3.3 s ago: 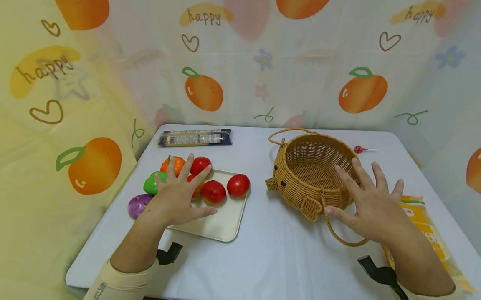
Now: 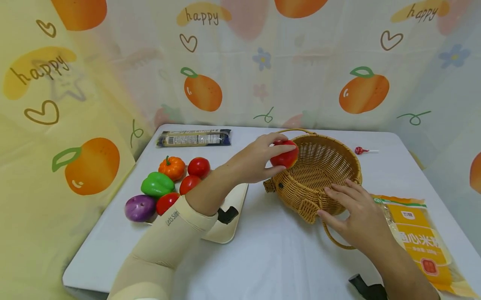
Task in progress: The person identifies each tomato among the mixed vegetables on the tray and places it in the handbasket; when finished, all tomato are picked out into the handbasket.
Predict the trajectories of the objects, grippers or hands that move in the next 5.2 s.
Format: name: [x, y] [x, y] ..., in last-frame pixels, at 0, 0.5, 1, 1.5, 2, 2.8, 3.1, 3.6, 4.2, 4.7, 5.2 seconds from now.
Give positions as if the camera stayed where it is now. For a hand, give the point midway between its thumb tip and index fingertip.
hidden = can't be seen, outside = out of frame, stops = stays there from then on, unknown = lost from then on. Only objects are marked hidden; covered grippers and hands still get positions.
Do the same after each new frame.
red tomato: [284, 154] [310, 161] [311, 171] [309, 185] hidden hidden hidden hidden hidden hidden hidden
red tomato: [211, 193] [211, 193] [211, 193] [211, 193] [211, 193] [216, 194] [216, 193] [226, 181] [259, 163] [284, 155] [304, 163]
left hand: [284, 159] [311, 166] [312, 171] [302, 167] [248, 170] [219, 196] [217, 197] [230, 185] [262, 167] [287, 159] [307, 167]

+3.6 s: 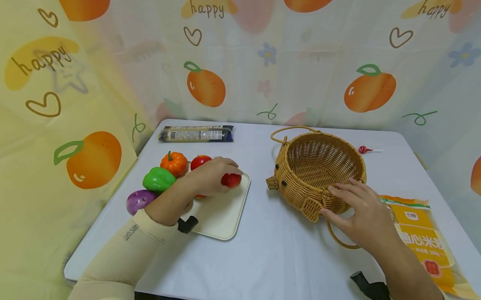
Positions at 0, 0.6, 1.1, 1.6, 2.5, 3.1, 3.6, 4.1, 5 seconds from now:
red tomato: [230, 178] [264, 162] [290, 153] [310, 162] [307, 176] stops
left hand: [233, 182] [266, 165] [292, 158] [312, 166] [315, 171] [267, 175] [216, 182] [194, 191] [184, 204]

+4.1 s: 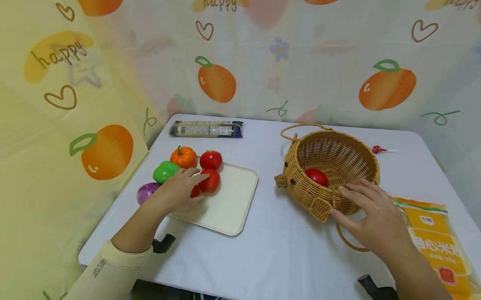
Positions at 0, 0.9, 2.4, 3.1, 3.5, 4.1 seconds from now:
red tomato: [192, 190] [190, 195] [233, 172] [297, 149] [317, 150] [325, 165]
left hand: [202, 187] [192, 199] [230, 179] [293, 157] [316, 157] [326, 163]

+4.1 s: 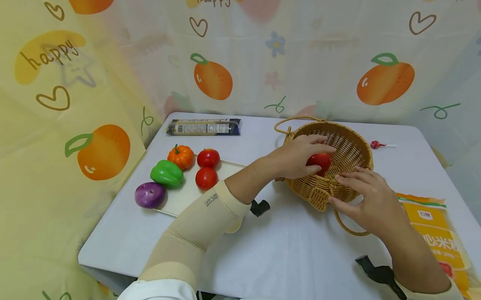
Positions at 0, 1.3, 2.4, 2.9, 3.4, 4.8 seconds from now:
red tomato: [207, 178] [207, 178] [208, 181] [214, 178] [229, 169] [314, 152]
left hand: [322, 160] [226, 170] [211, 183] [218, 180] [233, 171] [317, 157]

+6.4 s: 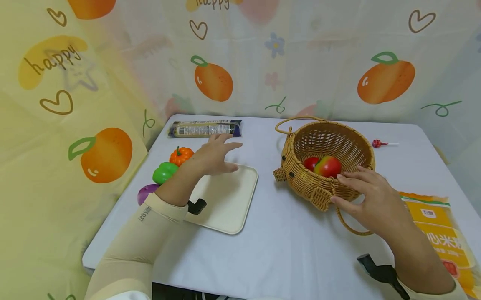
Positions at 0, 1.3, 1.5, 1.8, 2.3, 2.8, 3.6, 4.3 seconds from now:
red tomato: hidden [216, 162] [219, 160] [229, 155] [257, 145] [288, 140] [311, 154] [301, 157]
left hand: [237, 157] [217, 163] [221, 162] [231, 156] [257, 148] [288, 143] [314, 151] [301, 158]

